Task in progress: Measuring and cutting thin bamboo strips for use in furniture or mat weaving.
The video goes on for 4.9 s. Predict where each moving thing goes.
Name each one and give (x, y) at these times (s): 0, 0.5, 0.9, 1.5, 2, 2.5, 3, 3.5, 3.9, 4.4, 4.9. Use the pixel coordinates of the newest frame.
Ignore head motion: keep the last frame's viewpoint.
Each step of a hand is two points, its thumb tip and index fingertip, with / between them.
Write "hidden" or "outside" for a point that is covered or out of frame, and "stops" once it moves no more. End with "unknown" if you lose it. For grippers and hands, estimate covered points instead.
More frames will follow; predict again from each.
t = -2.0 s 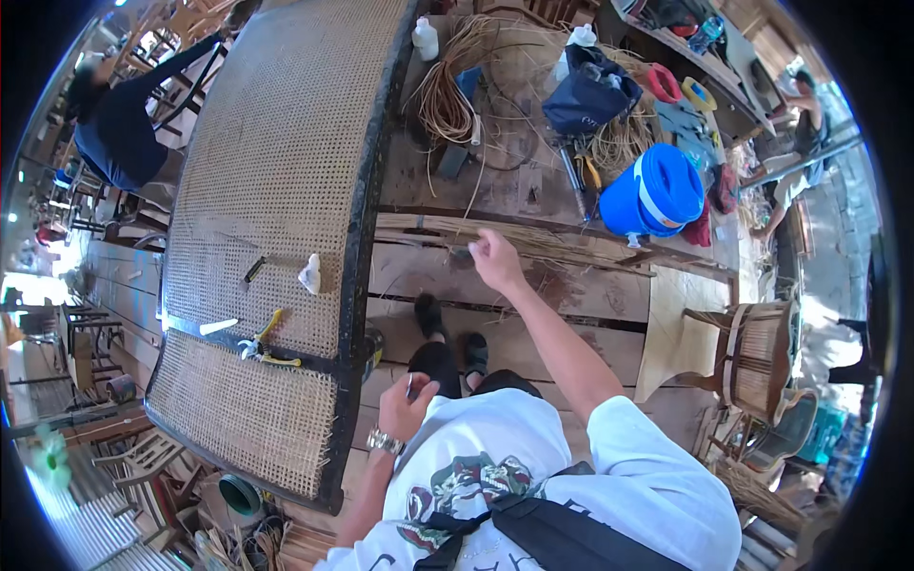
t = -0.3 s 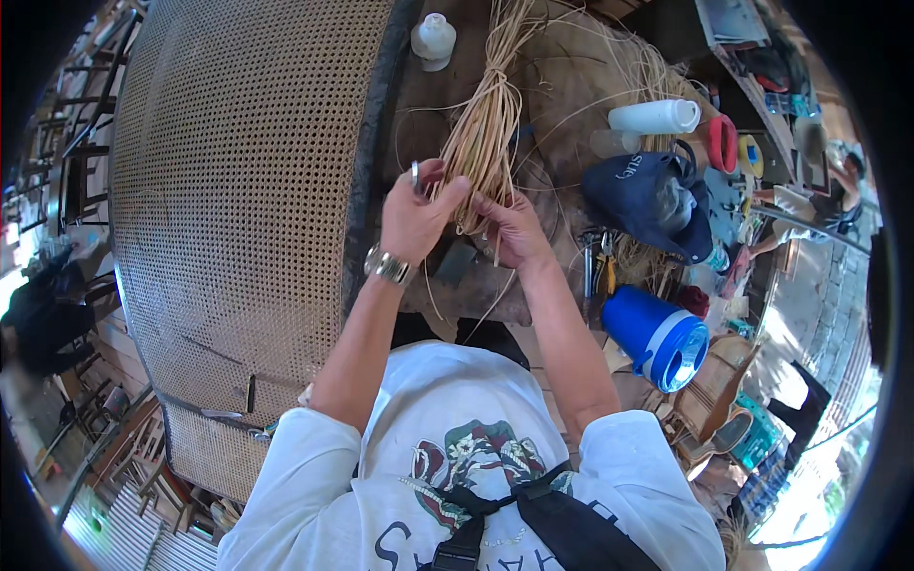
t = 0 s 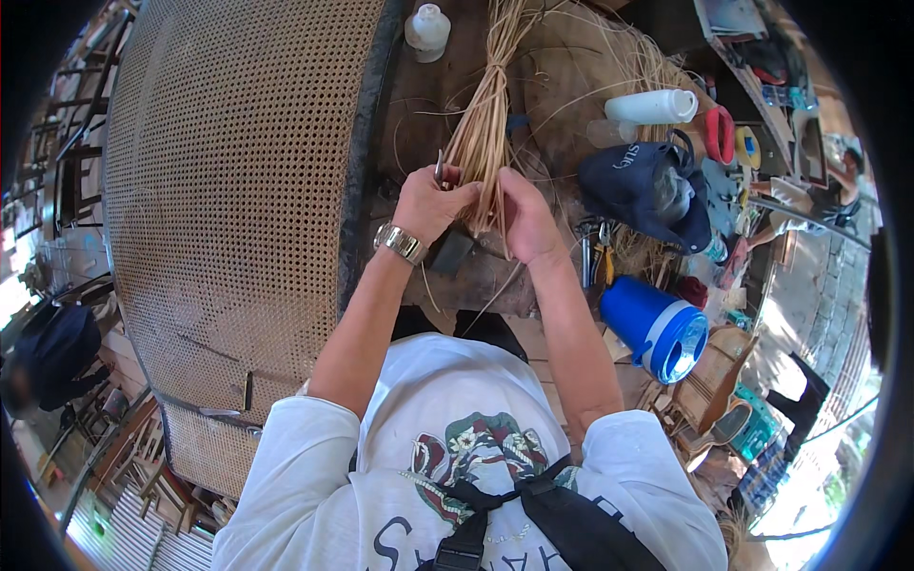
tied bundle of bamboo strips: (487, 114) (485, 115) (480, 117) (489, 120) (493, 123) (491, 127) (450, 136) stops
small metal knife: (440, 168) (428, 170) (437, 173) (426, 162) (439, 166) (447, 173) (347, 351) (313, 410) (439, 458) (465, 409) (478, 386)
long thin bamboo strip: hidden hidden hidden hidden hidden hidden (384, 284) (386, 390) (499, 401) (525, 443) (533, 437)
left hand: (475, 187)/(464, 185) (466, 185)/(453, 177) (466, 177)/(457, 170) (461, 162)/(462, 165) (462, 173)/(456, 175) (475, 179)/(473, 184) (365, 340)/(374, 347) (288, 380)/(295, 387) (467, 445)/(464, 438) (506, 397)/(500, 387) (522, 372)/(520, 363)
right hand: (498, 176)/(482, 167) (488, 179)/(478, 174) (476, 185)/(470, 178) (489, 187)/(480, 178) (495, 189)/(486, 181) (494, 194)/(493, 183) (446, 277)/(437, 246) (495, 427)/(496, 423) (530, 414)/(539, 406) (542, 470)/(533, 475) (544, 479)/(538, 485)

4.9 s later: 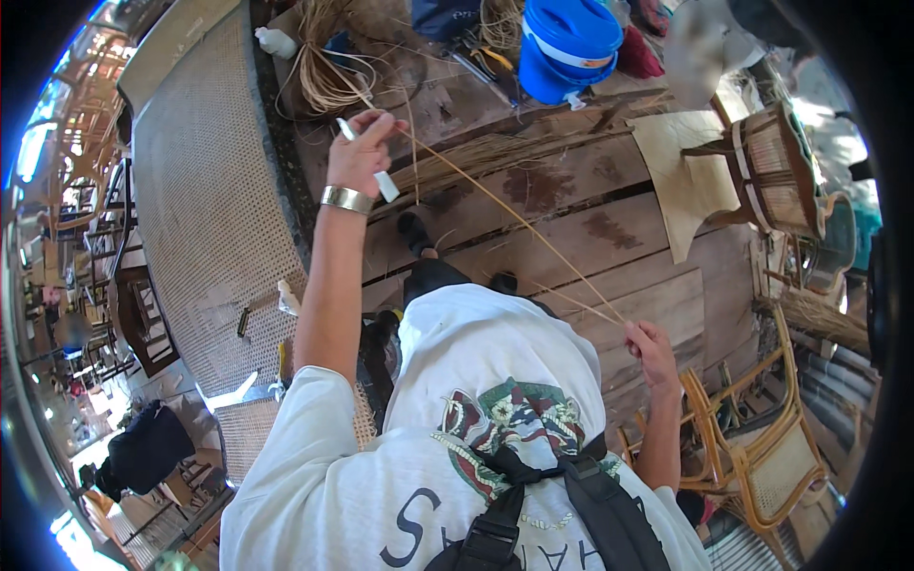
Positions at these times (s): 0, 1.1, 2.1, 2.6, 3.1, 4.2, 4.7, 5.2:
small metal knife: (367, 160) hidden hidden hidden hidden (417, 68) hidden hidden
long thin bamboo strip: (511, 214) (499, 246) (474, 180) (387, 89) (410, 61) (446, 112) (453, 128) (442, 104)
left hand: (389, 117)/(384, 114) (396, 266)/(388, 269) (455, 172)/(454, 172) outside (383, 32)/(366, 49) (437, 72)/(424, 89) (446, 91)/(425, 102) (432, 66)/(424, 82)
right hand: (628, 326)/(627, 343) (609, 236)/(613, 239) (499, 199)/(494, 212) (607, 378)/(611, 379) (443, 101)/(445, 112) (469, 151)/(471, 148) (473, 164)/(477, 164) (459, 146)/(462, 143)

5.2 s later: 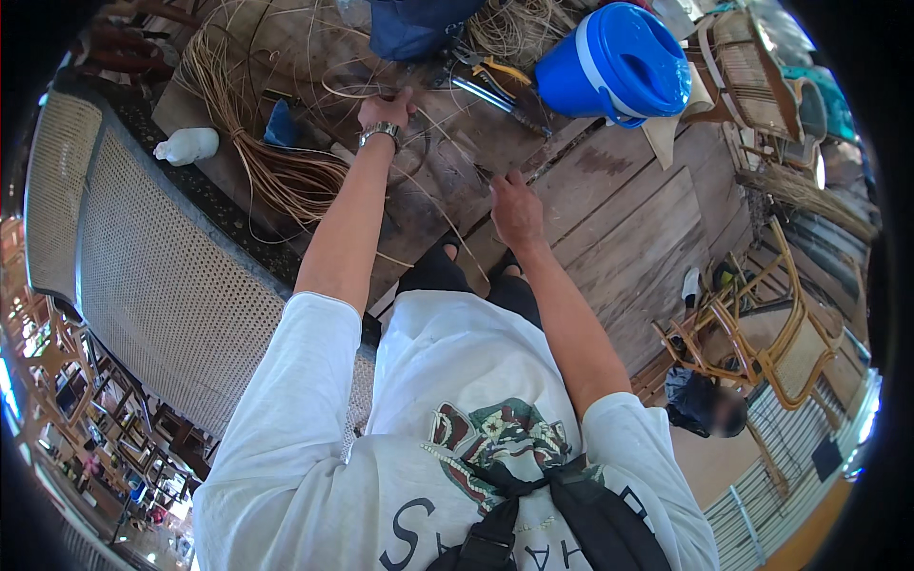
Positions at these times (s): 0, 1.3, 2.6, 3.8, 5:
small metal knife: hidden (447, 171) (456, 154) stops
long thin bamboo strip: (450, 140) (467, 157) (433, 122) (509, 209) (438, 127)
left hand: (409, 88)/(404, 109) (448, 160)/(446, 178) (454, 157)/(444, 162) stops
right hand: (496, 192)/(497, 186) (484, 183)/(493, 186) (480, 180)/(480, 190) (563, 282)/(568, 285) (490, 181)/(492, 188)

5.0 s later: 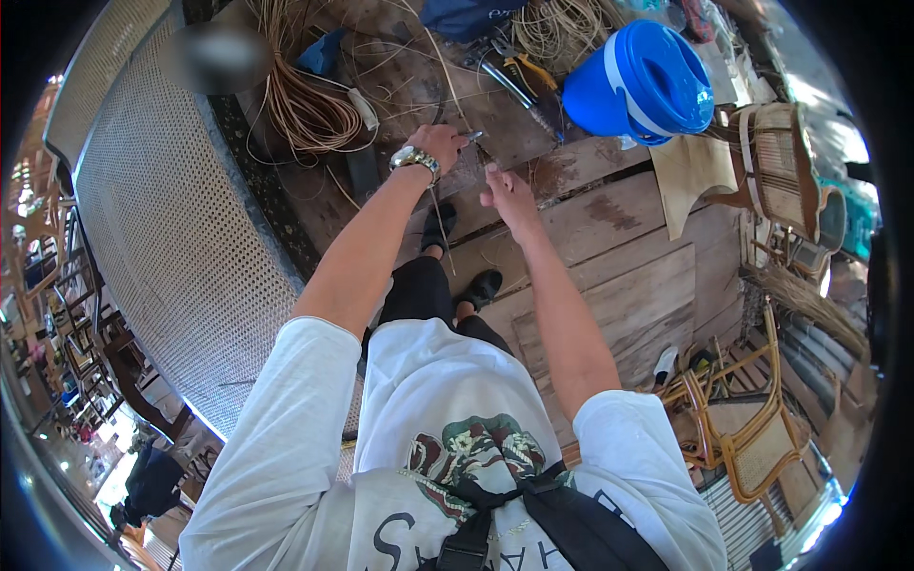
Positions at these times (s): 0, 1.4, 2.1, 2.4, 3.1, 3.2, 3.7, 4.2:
long thin bamboo strip: (457, 107) (480, 164) (491, 191) (490, 185) (490, 181) (499, 192) (481, 160) hidden
right hand: (490, 172)/(492, 185) (498, 210)/(500, 227) (517, 249)/(515, 268) (501, 240)/(503, 239) (512, 218)/(512, 241) (520, 234)/(522, 255) (486, 174)/(488, 195) (591, 418)/(590, 422)

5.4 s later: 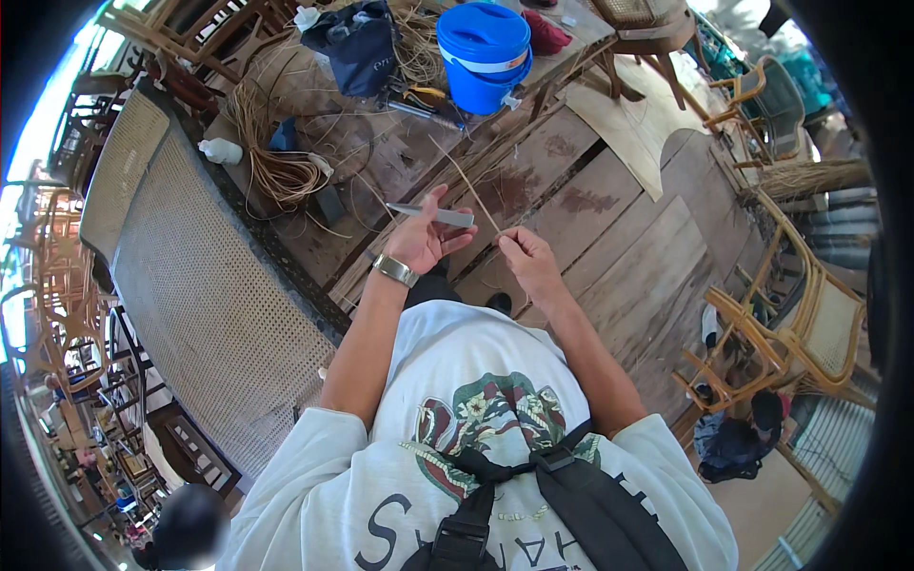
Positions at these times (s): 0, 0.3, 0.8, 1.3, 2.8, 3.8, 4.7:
small metal knife: (433, 214) (425, 200) (434, 204) (443, 207) hidden (386, 165) (376, 158)
long thin bamboo strip: (471, 188) (470, 197) (485, 229) (504, 225) (320, 97) (366, 129) (371, 140)
metal-handled claw hammer: (417, 111) (417, 111) (417, 111) (417, 111) (417, 111) (411, 112) (436, 147)
left hand: (430, 196)/(449, 194) (445, 195)/(456, 194) (455, 237)/(457, 225) (457, 223)/(466, 223) (187, 62)/(198, 57) (388, 165)/(389, 166) (395, 158)/(385, 170)
right hand: (502, 241)/(496, 244) (495, 237)/(490, 241) (507, 244)/(501, 257) (505, 207)/(503, 205) (394, 171)/(398, 176) (425, 123)/(429, 116) (448, 155)/(448, 150)

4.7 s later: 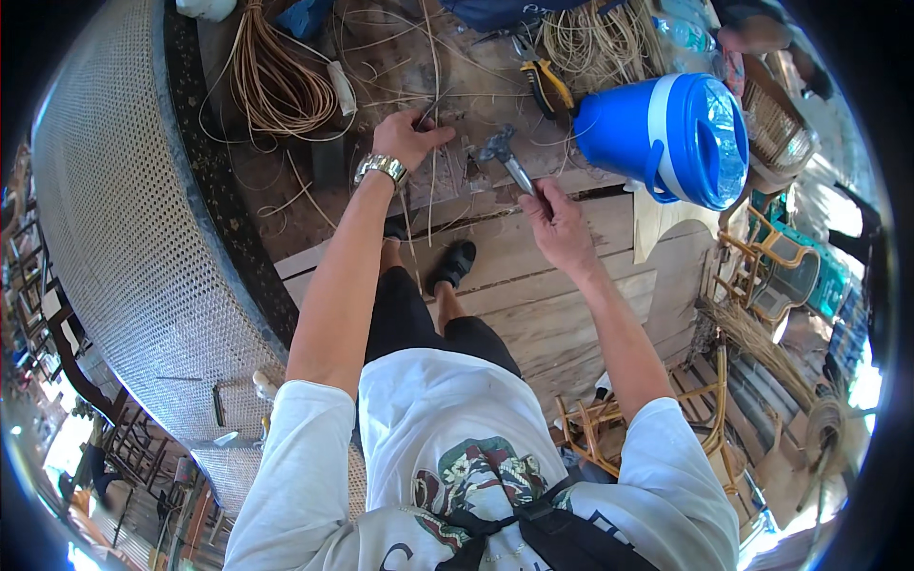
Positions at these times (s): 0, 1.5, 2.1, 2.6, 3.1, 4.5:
small metal knife: (426, 116) (421, 119) (438, 118) (418, 69) (445, 88) (435, 85)
long thin bamboo strip: (434, 86) (429, 89) (440, 62) (454, 114) (457, 78) (460, 123)
metal-handled claw hammer: (520, 174) (535, 121) stops
left hand: (453, 135)/(427, 135) (445, 131)/(420, 133) (473, 141)/(461, 137) (451, 90)/(439, 85) (474, 117)/(467, 113) (460, 109)/(452, 104)
right hand: (527, 198)/(530, 186) (540, 144)/(544, 122) (479, 167)/(472, 182) (511, 215)/(500, 223) (471, 163)/(467, 170) (480, 220)/(485, 217)

